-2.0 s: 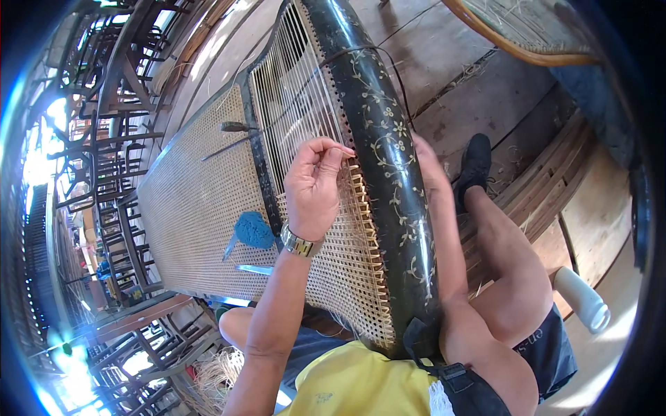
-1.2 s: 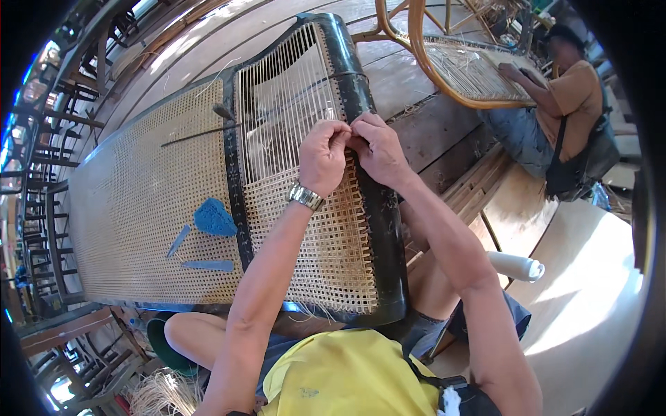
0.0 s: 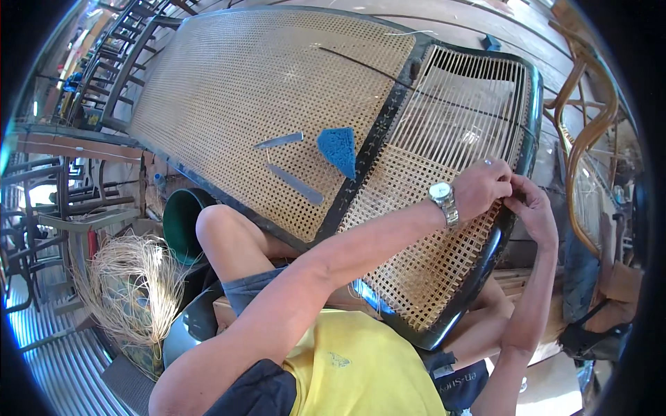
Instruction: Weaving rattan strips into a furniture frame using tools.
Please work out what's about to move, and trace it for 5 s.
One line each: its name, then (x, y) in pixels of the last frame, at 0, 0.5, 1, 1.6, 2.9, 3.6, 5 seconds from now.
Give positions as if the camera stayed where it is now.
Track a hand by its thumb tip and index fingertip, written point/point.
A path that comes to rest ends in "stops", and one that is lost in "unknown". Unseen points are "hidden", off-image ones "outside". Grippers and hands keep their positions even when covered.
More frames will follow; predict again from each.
small steel knife: (279, 140) (279, 140) (279, 140) (279, 140) (310, 133) (475, 175) (473, 183)
left hand: (501, 192)/(503, 193) (496, 197)/(502, 197) (489, 190)/(502, 189) (478, 176)/(481, 168) (294, 132)/(297, 128) (476, 161)/(482, 150) (472, 181)/(459, 175)

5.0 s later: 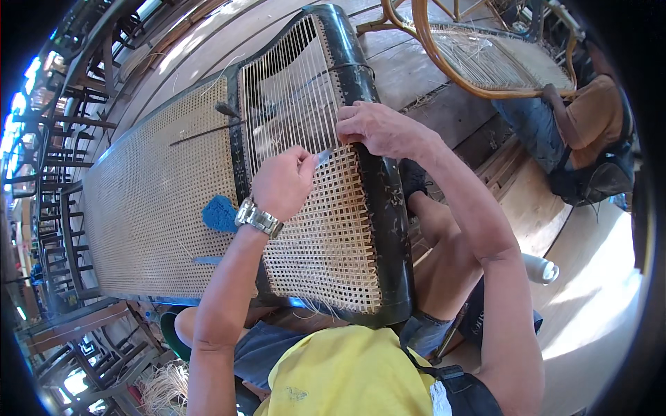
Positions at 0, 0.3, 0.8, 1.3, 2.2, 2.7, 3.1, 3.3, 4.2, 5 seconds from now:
small steel knife: (322, 158) (332, 158) (332, 158) (332, 157) (329, 152) (328, 161) (322, 158) (324, 155) (324, 156) (300, 182)
left hand: (315, 160)/(306, 163) (325, 157)/(318, 157) (325, 155)/(319, 153) (328, 152)/(321, 157) (354, 159)/(339, 166) (334, 164)/(328, 165) (336, 161)/(329, 159) (339, 158)/(332, 157) (337, 155)/(331, 155) (317, 183)/(315, 182)
right hand: (355, 141)/(355, 141) (353, 140)/(353, 139) (353, 140)/(353, 139) (356, 139)/(354, 139) (362, 163)/(354, 154) (368, 160)/(345, 136) (367, 163)/(348, 146) (366, 162)/(348, 147) (357, 157)/(351, 150) (369, 151)/(365, 148)

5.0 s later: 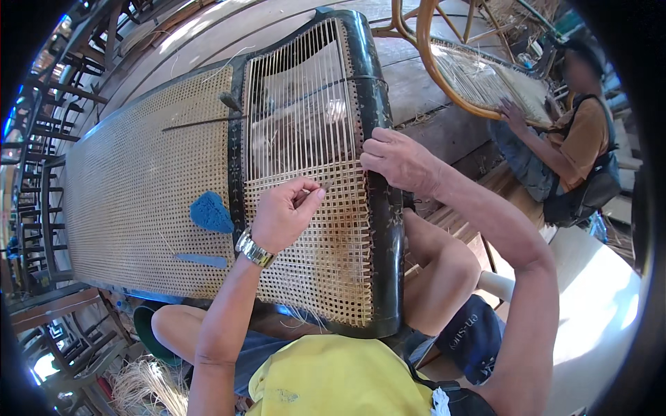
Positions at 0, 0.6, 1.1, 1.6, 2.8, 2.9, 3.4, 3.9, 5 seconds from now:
small steel knife: (310, 191) (360, 158) (348, 150) (325, 151) (365, 150) (362, 148) (347, 138) hidden (475, 159)
left hand: (321, 192)/(318, 191) (358, 165)/(364, 158) (355, 164)/(346, 163) (345, 164)/(340, 163) (369, 166)/(369, 159) (363, 163)/(363, 154) (353, 152)/(345, 148) (346, 146)/(337, 142) (380, 172)/(365, 152)
right hand: (377, 167)/(374, 164) (369, 162)/(376, 164) (386, 162)/(387, 167) (448, 158)/(439, 165) (393, 163)/(395, 159) (393, 158)/(396, 155) (496, 284)/(494, 280) (419, 340)/(425, 338) (452, 171)/(450, 168)

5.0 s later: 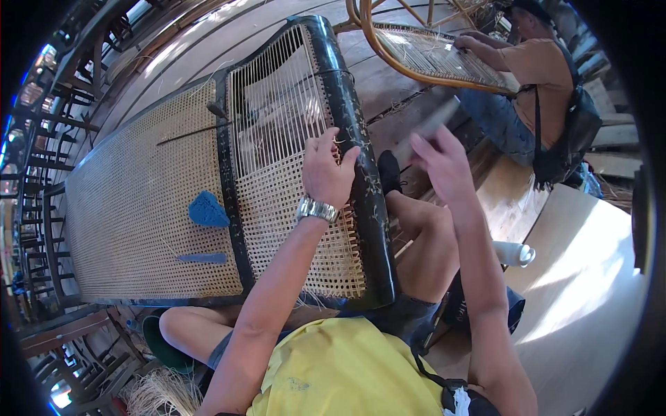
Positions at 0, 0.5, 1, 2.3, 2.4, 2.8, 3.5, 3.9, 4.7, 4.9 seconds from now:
small steel knife: (435, 121) (333, 107) (328, 108) (359, 113) (360, 114) (371, 109) (337, 116) (323, 120) (335, 121) (330, 118)
left hand: (353, 150)/(336, 134) (339, 157)/(335, 153) (337, 159)/(328, 150) (337, 172)/(321, 144) (337, 171)/(320, 143) (336, 163)/(331, 139) (339, 169)/(325, 169) (337, 169)/(326, 168) (331, 170)/(320, 135) (331, 169)/(322, 130)
right hand: (415, 135)/(414, 134) (333, 125)/(327, 118) (331, 126)/(325, 117) (354, 128)/(355, 126) (354, 127)/(355, 126) (363, 121)/(365, 119) (334, 140)/(335, 137) stops

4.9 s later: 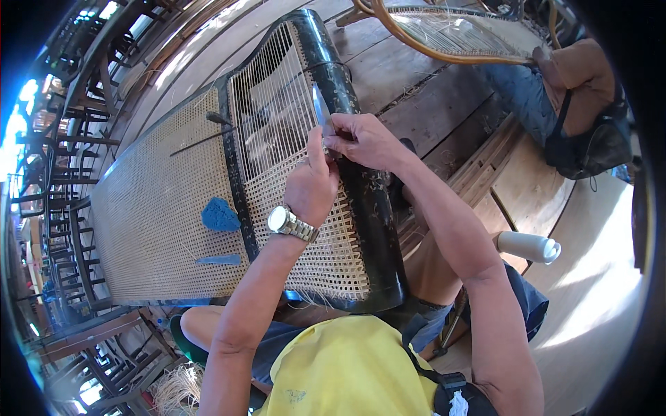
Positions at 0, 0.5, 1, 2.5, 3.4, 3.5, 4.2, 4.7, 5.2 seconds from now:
small steel knife: (323, 114) (321, 116) (366, 102) (347, 93) (360, 92) (361, 91) (365, 87) (367, 88) (374, 127)
blue sponge: (220, 215) (220, 215) (220, 215) (220, 215) (220, 215) (220, 215) (220, 215) (220, 215) (169, 241)
left hand: (331, 167)/(315, 129) (333, 161)/(326, 140) (329, 222)/(326, 219) (352, 160)/(320, 147) (305, 182)/(282, 168) (306, 181)/(284, 171) (309, 172)/(289, 167) (280, 209)/(265, 196) (194, 233)/(187, 229)
right hand: (329, 140)/(332, 136) (331, 143)/(333, 136) (360, 117)/(360, 113) (364, 108)/(364, 104) (375, 109)/(374, 105) (375, 108)/(374, 104) (380, 106)/(379, 104) (380, 105)/(380, 103) (387, 140)/(389, 134)

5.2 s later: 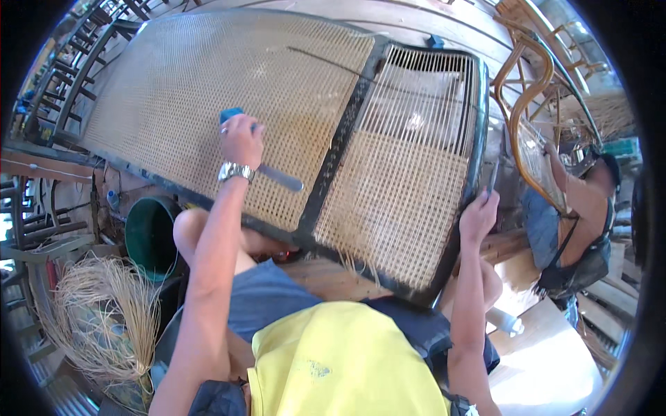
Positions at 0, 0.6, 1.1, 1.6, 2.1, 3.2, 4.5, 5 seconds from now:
small steel knife: (492, 179) (480, 239) (472, 274) (485, 232) (236, 171) stops
blue sponge: (232, 116) (236, 135) (236, 135) (236, 135) (238, 133) (381, 178) (362, 188) (381, 122)
left hand: (260, 130)/(254, 121) (204, 179)/(179, 193) (184, 194)/(206, 183) (181, 202)/(194, 202) (199, 164)/(175, 166) (203, 163)/(178, 164) (189, 173)/(169, 171) (191, 171)/(171, 170)
right hand: (484, 191)/(485, 187) (472, 249)/(471, 243) (464, 277)/(460, 271) (466, 255)/(468, 247) (241, 165)/(248, 143) (386, 205)/(387, 193) (385, 213)/(382, 208) (390, 139)/(393, 140)

